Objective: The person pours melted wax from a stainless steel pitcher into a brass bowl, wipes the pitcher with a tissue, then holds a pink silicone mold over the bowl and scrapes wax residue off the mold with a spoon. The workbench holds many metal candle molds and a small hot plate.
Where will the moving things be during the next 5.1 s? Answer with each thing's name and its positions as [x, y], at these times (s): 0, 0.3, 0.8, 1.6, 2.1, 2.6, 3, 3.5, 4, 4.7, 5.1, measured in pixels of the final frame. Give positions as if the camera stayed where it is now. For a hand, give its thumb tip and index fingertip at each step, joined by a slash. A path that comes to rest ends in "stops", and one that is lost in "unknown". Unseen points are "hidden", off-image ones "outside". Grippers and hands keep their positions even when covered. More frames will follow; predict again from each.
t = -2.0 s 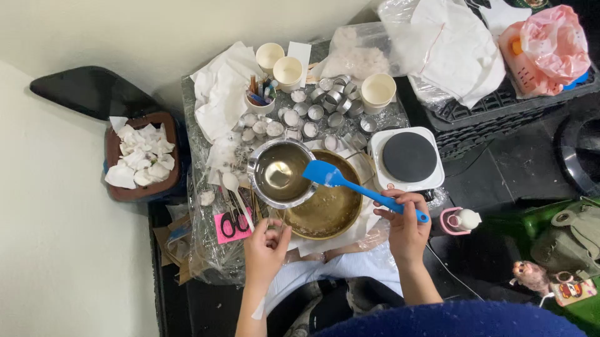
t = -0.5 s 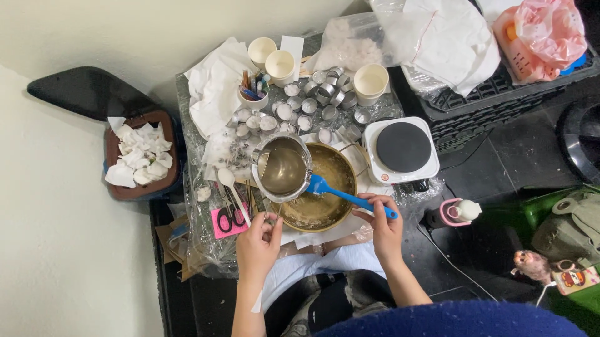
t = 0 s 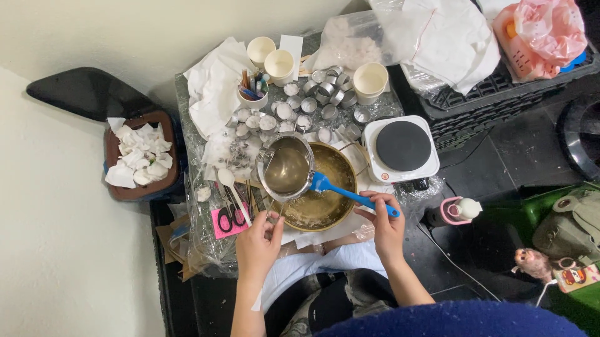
stainless steel melting pitcher: [286, 167] [290, 166] [290, 164] [295, 162] [295, 161] [293, 160] [294, 162] [296, 162] stops
right hand: [380, 200]/[371, 201] [381, 200]/[372, 202] [384, 200]/[374, 201] [388, 199]/[378, 200] [390, 199]/[380, 201] [389, 199]/[379, 201] [389, 199]/[379, 201] [388, 198]/[378, 200] [386, 199]/[380, 201] [407, 198]/[379, 204] [404, 198]/[381, 203]

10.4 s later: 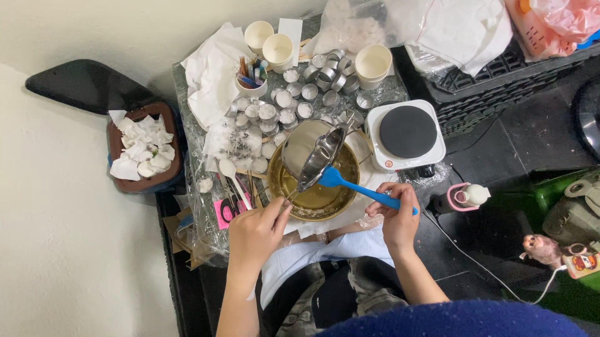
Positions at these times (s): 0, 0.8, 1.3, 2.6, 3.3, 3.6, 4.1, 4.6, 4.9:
stainless steel melting pitcher: [313, 154] [312, 153] [312, 152] [315, 151] [316, 152] [316, 152] [308, 150] [287, 153] [277, 159]
blue silicone spatula: [365, 191] [363, 191] [362, 191] [362, 191] [361, 192] [359, 193] [350, 191] [350, 191] [345, 192]
left hand: [289, 208]/[281, 201] [288, 208]/[280, 202] [287, 208]/[281, 202] [284, 211]/[279, 203] [275, 214]/[276, 204] [273, 215]/[275, 205] [275, 210]/[271, 204] [271, 209]/[265, 202] [267, 213]/[260, 206]
right hand: [410, 190]/[394, 197] [411, 190]/[393, 197] [411, 190]/[393, 197] [406, 190]/[390, 198] [400, 189]/[386, 199] [391, 189]/[378, 198] [383, 189]/[374, 198] [378, 190]/[372, 198] [369, 196]/[363, 197]

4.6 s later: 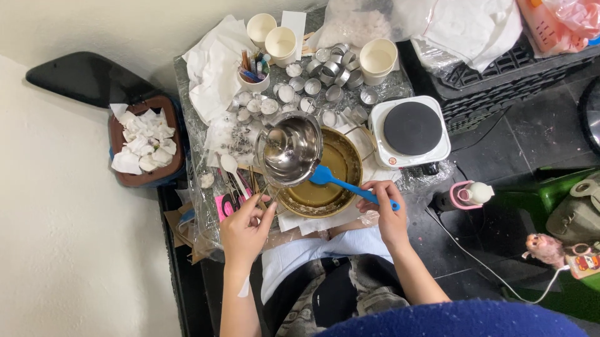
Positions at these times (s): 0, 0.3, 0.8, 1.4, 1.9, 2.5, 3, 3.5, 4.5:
stainless steel melting pitcher: [290, 149] [279, 154] [262, 168] [184, 179] [184, 182] [319, 118] [473, 50] [494, 38] [394, 66]
left hand: [273, 205]/[267, 198] [269, 208]/[262, 201] [258, 223]/[253, 218] [208, 236]/[202, 238] [210, 237]/[204, 251] [301, 182]/[285, 189] [427, 105]/[405, 109] [452, 86]/[431, 91] [360, 127]/[336, 135]
right hand: [381, 187]/[374, 195] [371, 193]/[365, 194] [389, 190]/[389, 186] [344, 186]/[342, 175] [304, 175]/[304, 165] [472, 104]/[471, 93] [577, 13]/[582, 10] outside outside

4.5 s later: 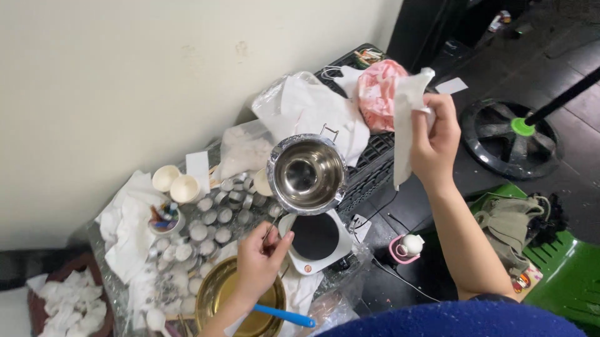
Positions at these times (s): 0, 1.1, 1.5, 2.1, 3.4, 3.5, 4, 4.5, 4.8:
stainless steel melting pitcher: [307, 174] [238, 270] [234, 278] [235, 277] [236, 271] [237, 271] [235, 265] [240, 262] [235, 262]
white tissue: [408, 122] [245, 247] [240, 250] [233, 255] [251, 270] [252, 270] [256, 276] [264, 265] [266, 257]
left hand: [292, 233]/[272, 246] outside outside outside [239, 336]/outside [240, 336]/outside [241, 329]/outside [245, 325]/outside [240, 324]/outside
right hand: [413, 110]/[420, 99] [264, 275]/[236, 265] [257, 284]/[237, 278] [257, 275]/[245, 265] [265, 271]/[251, 269] [264, 271]/[251, 270] [259, 272]/[247, 268] [249, 270]/[240, 261] [262, 255]/[252, 251]

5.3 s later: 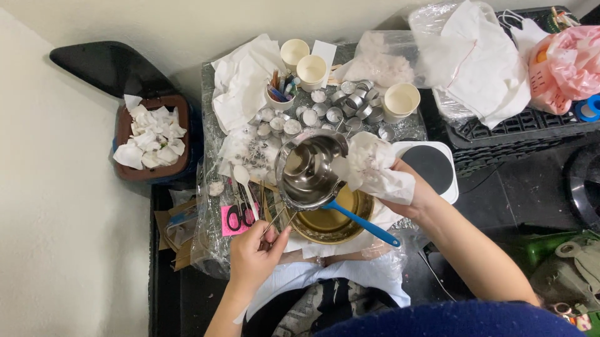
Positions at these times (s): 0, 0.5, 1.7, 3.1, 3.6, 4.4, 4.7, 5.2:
stainless steel melting pitcher: [312, 169] [304, 167] [308, 171] [320, 175] [324, 177] [325, 178] stops
white tissue: [374, 169] [392, 169] [410, 177] [352, 178] [316, 181] [314, 179] [312, 182] [318, 193]
left hand: [287, 229]/[269, 241] [280, 228]/[261, 241] [282, 230]/[260, 239] [296, 233]/[272, 243] [299, 234]/[277, 245] stops
right hand: [374, 167]/[364, 155] [396, 163]/[386, 152] [417, 162]/[402, 152] [363, 186]/[356, 159] [332, 174]/[326, 164] [327, 183]/[313, 168] [324, 187]/[308, 175] [337, 193]/[308, 185]

